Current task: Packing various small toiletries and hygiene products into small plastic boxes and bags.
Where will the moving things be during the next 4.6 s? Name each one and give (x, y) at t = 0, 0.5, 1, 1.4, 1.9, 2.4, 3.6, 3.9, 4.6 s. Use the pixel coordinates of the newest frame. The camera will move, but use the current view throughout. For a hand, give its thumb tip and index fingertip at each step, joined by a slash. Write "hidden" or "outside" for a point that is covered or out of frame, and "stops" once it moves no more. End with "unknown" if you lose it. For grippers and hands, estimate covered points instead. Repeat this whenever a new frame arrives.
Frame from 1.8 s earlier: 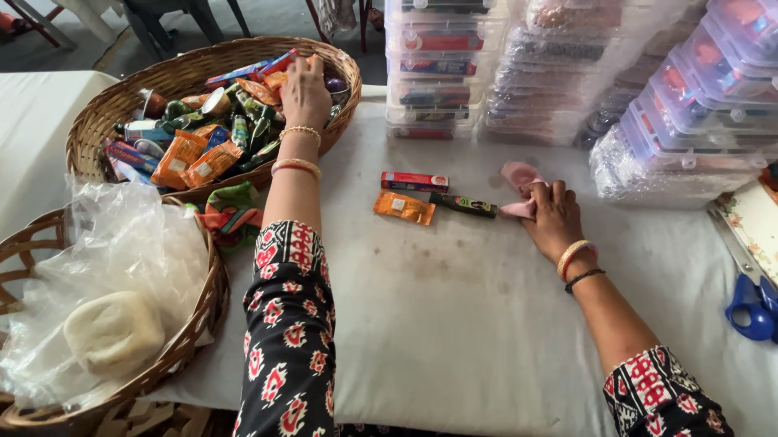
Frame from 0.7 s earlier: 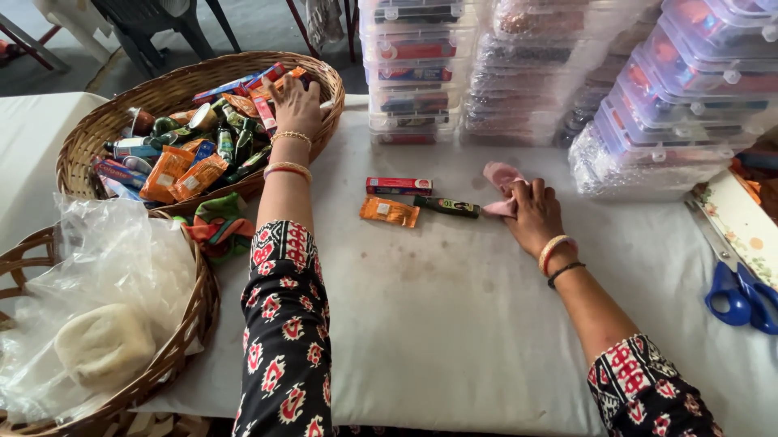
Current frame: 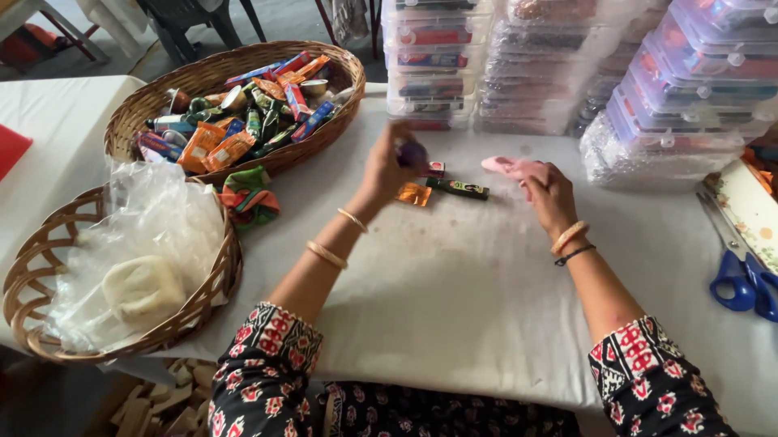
purple round capsule: (412, 154) (455, 205) (478, 222) (457, 208) (451, 201) (414, 172) (453, 212) stops
pink cloth: (513, 169) (486, 202) (510, 191) (466, 237) (469, 209) (472, 200) (488, 204) (507, 194) (542, 189)
orange sachet: (413, 194) (413, 194) (413, 194) (413, 194) (413, 194) (413, 194) (381, 189) (411, 194) (417, 195)
left hand: (429, 167)/(410, 125) (471, 226)/(467, 171) (493, 244)/(487, 194) (477, 224)/(460, 167) (470, 212)/(448, 163) (436, 180)/(411, 147) (441, 202)/(438, 176) (425, 194)/(408, 158) (397, 176)/(379, 151)
right hand: (525, 175)/(518, 174) (464, 208)/(460, 197) (492, 191)/(488, 204) (458, 230)/(451, 209) (470, 219)/(470, 198) (487, 213)/(471, 192) (494, 215)/(485, 192) (502, 209)/(502, 190) (528, 205)/(542, 177)

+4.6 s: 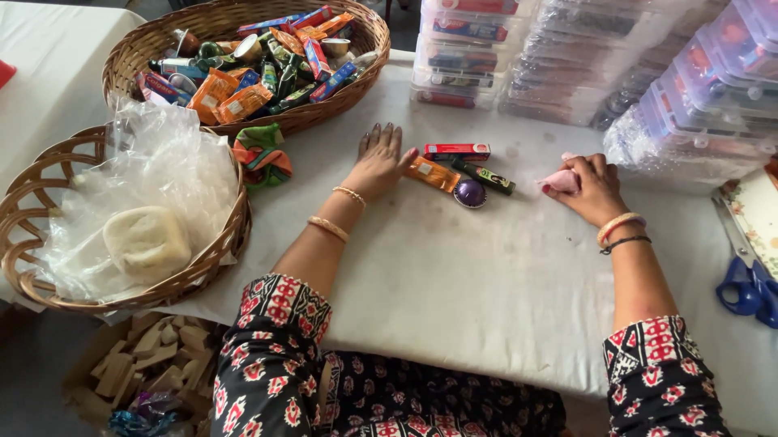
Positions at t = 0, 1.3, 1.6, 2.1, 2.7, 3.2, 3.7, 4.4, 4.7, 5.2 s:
pink cloth: (562, 180) (566, 181) (565, 180) (562, 182) (600, 175) stops
small clear plastic bag: hidden hidden (182, 138) (327, 89) (486, 164) (490, 164) (495, 190) (483, 196) (482, 201) (498, 200)
left hand: (418, 151)/(401, 123) (192, 172)/(171, 153) (221, 163)/(183, 154) (318, 108)/(307, 114) (491, 207)/(501, 185) (452, 146)/(454, 142) (484, 168)/(470, 154) (473, 161)/(463, 167) (470, 161)/(464, 168) (479, 173)/(469, 178)
right hand: (545, 195)/(563, 168) (553, 191)/(573, 167) (549, 191)/(567, 167) (544, 198)/(564, 162) (510, 186)/(514, 165) (524, 173)/(530, 156) (526, 176)/(529, 157) (521, 176)/(523, 161) (528, 173)/(529, 157) (543, 159)/(550, 149)

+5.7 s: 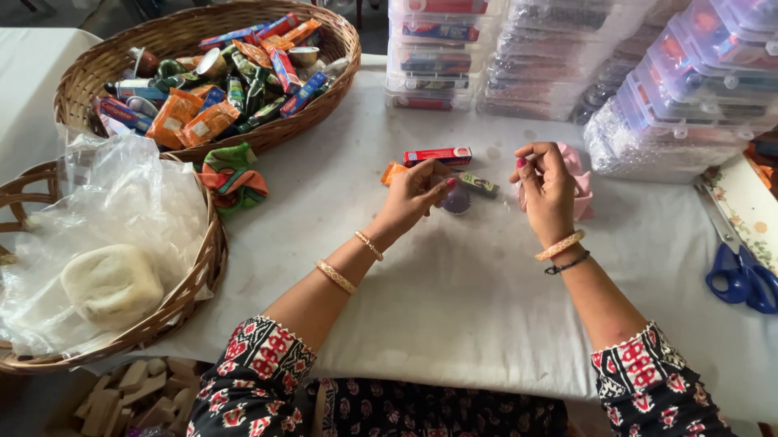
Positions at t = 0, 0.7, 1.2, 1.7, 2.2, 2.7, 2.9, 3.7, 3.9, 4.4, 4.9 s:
small clear plastic bag: (479, 204) (472, 190) (460, 170) (461, 159) (450, 160) (446, 163) (445, 164) (450, 189) stops
small dark green bottle: (477, 183) (477, 183) (477, 183) (477, 183) (477, 183) (477, 183) (477, 183) (477, 183) (475, 184) (494, 188) (495, 163)
left hand: (454, 181)/(452, 180) (440, 172)/(436, 174) (417, 151)/(416, 150) (419, 151)/(419, 160) (415, 150)/(419, 163) (421, 153)/(430, 163) (428, 155)/(425, 143) (429, 232)/(458, 159) (423, 233)/(446, 157) (425, 235)/(448, 160) (437, 231)/(446, 153)
right hand: (520, 159)/(519, 154) (514, 170)/(517, 159) (502, 183)/(500, 164) (529, 157)/(533, 153) (502, 174)/(491, 169) (516, 170)/(477, 160) (517, 170)/(461, 177) (547, 152)/(504, 187) (482, 192)/(480, 171) (503, 211)/(504, 180) (489, 187)/(503, 146)

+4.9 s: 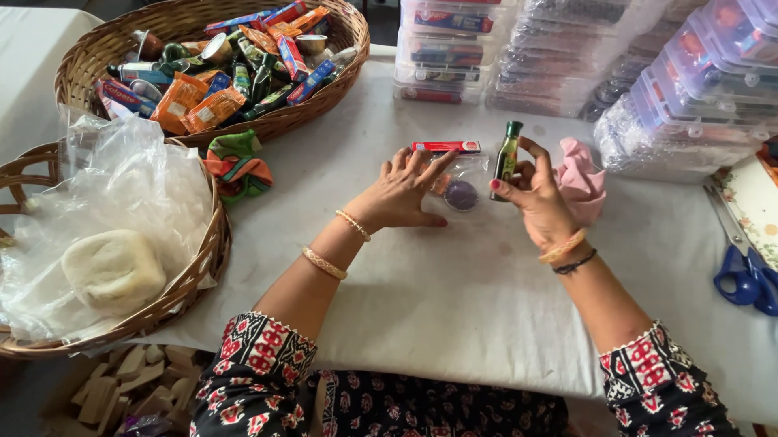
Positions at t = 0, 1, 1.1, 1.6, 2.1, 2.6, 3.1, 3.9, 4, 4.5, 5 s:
small clear plastic bag: (457, 186) (454, 189) (454, 189) (453, 189) (453, 190) (453, 191) (454, 195) (444, 208) (447, 208) (457, 210) (449, 206)
small dark green bottle: (506, 161) (478, 180) (484, 176) (517, 167) (489, 170) (491, 170) (480, 177) (509, 174) (516, 170) (533, 153) (521, 169)
left hand: (443, 229)/(453, 150) (448, 228)/(453, 147) (449, 229)/(453, 147) (452, 225)/(451, 143) (454, 226)/(453, 143) (457, 225)/(455, 146) (458, 194)/(453, 157) (446, 178)/(439, 172) (445, 174)/(438, 171) (444, 173)/(444, 165) (440, 166)/(444, 156)
right hand: (496, 186)/(512, 145) (511, 168)/(519, 160) (517, 166)/(526, 157) (551, 152)/(566, 143) (520, 165)/(531, 156) (531, 163)/(537, 154) (517, 169)/(524, 161) (544, 164)/(549, 152) (553, 161)/(562, 150) (576, 152)/(590, 144) (565, 155)/(576, 141)

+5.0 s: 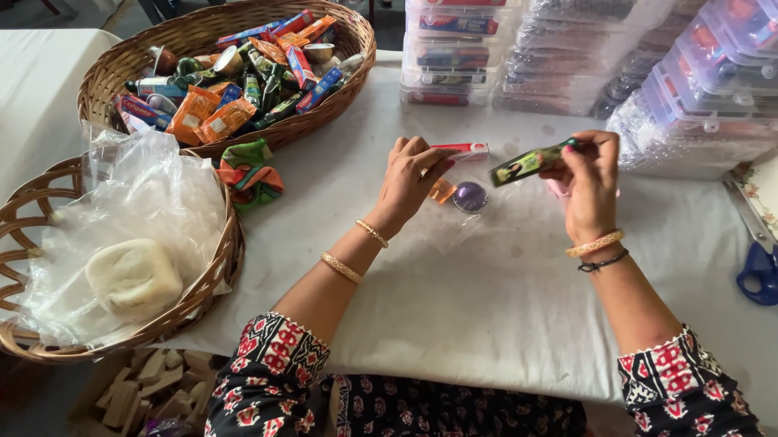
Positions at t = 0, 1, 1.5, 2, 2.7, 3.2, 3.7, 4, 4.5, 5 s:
purple round capsule: (469, 197) (469, 197) (469, 197) (469, 197) (469, 197) (470, 196) (493, 182) stops
small clear plastic bag: (458, 203) (453, 204) (445, 201) (435, 205) (429, 200) (430, 202) (429, 201) stops
small dark green bottle: (530, 164) (499, 183) (526, 174) (477, 196) (431, 226) stops
red and blue Colgate toothpaste box: (456, 151) (456, 151) (456, 151) (456, 151) (456, 151) (454, 154) (435, 141) (473, 150) (534, 141) (499, 185)
left hand: (449, 164)/(452, 153) (460, 175)/(456, 170) (454, 167)/(444, 173) (447, 159)/(442, 165) (420, 146)/(414, 144) (430, 160)/(436, 152) (426, 147)/(422, 149) (437, 147)/(445, 148) (435, 164)/(427, 155) (438, 171)/(430, 166)
right hand: (575, 148)/(586, 134) (530, 167)/(537, 152) (567, 153)/(577, 142) (514, 177)/(521, 167) (480, 203)/(478, 198) (482, 204)/(479, 182) (506, 190)/(511, 168) (521, 164)/(523, 140) (578, 139)/(585, 140) (535, 160)/(536, 164)

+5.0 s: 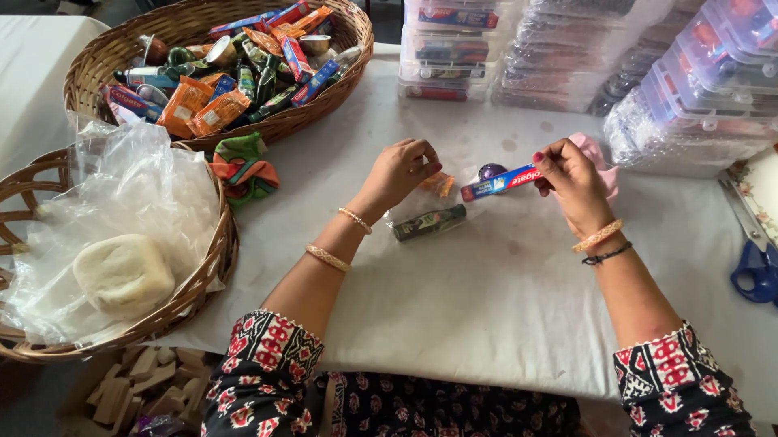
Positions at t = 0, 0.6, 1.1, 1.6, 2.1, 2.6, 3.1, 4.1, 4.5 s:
small clear plastic bag: (425, 200) (428, 199) (431, 200) (446, 203) (448, 196) stops
small dark green bottle: (429, 222) (429, 222) (429, 226) (447, 224) (449, 215) stops
red and blue Colgate toothpaste box: (502, 182) (431, 203) (428, 207) (446, 205) (450, 198) stops
orange sachet: (435, 183) (435, 183) (434, 175) (428, 157) (451, 137) (506, 150) (534, 170) (457, 177) (455, 179)
left hand: (440, 167)/(432, 162) (439, 161)/(431, 160) (417, 162)/(425, 156) (415, 171)/(419, 148) (432, 149)/(434, 128) (456, 160)/(453, 140) (423, 158)/(412, 147) (421, 151)/(418, 149) (422, 151)/(419, 150)
right hand: (539, 157)/(540, 161) (477, 193)/(468, 184) (467, 208)/(460, 192) (481, 197)/(483, 194) (498, 183)/(504, 171) (518, 168)/(525, 148) (558, 163)/(558, 146) (504, 190)/(485, 169) (486, 188)/(481, 176)

